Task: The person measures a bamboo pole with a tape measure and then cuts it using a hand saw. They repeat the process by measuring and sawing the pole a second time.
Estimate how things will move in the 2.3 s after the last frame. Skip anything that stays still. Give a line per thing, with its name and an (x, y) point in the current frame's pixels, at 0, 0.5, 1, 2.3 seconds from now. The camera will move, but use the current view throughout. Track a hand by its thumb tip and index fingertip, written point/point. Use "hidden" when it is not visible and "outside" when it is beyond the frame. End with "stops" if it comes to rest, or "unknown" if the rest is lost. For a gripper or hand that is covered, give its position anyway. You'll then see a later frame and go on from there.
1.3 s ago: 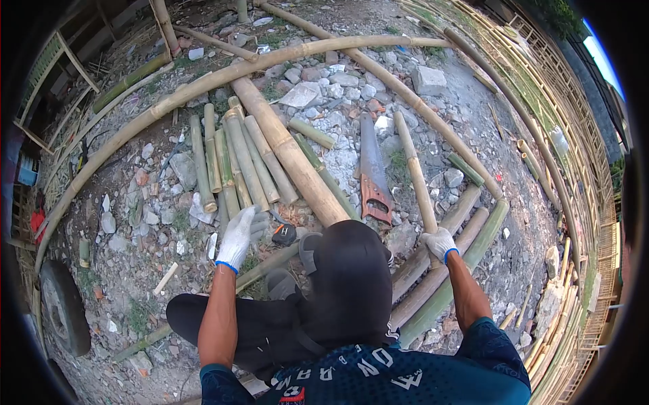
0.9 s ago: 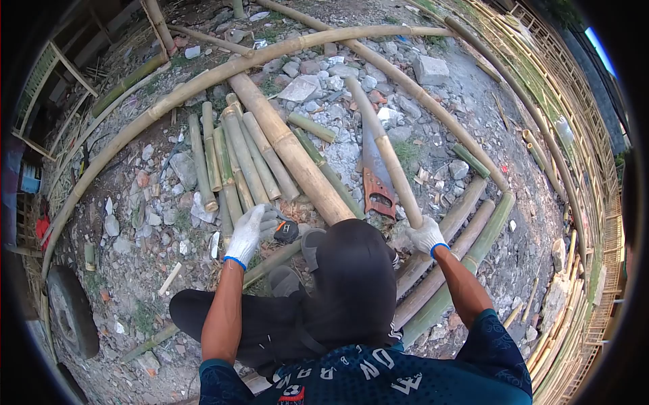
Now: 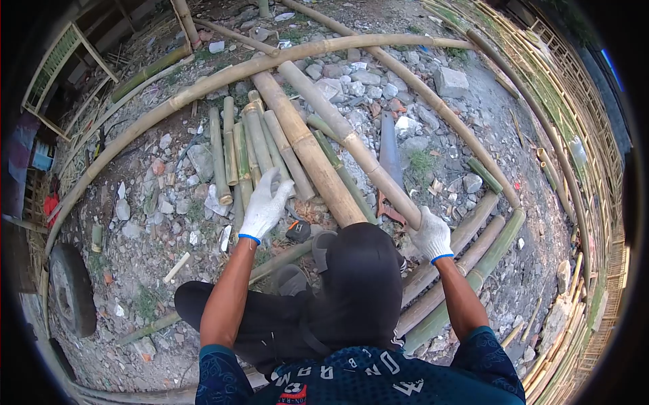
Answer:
pale bamboo pole: (352, 142) (313, 169) (275, 140) (282, 174)
short bamboo offcut: hidden hidden (331, 151) (370, 202)
left hand: (291, 183)/(275, 168) (230, 206)/(212, 189) (286, 189)/(271, 192) (259, 183)/(291, 186)
right hand: (411, 226)/(421, 214) (408, 183)/(415, 168) (347, 185)/(365, 182) (263, 151)/(276, 149)

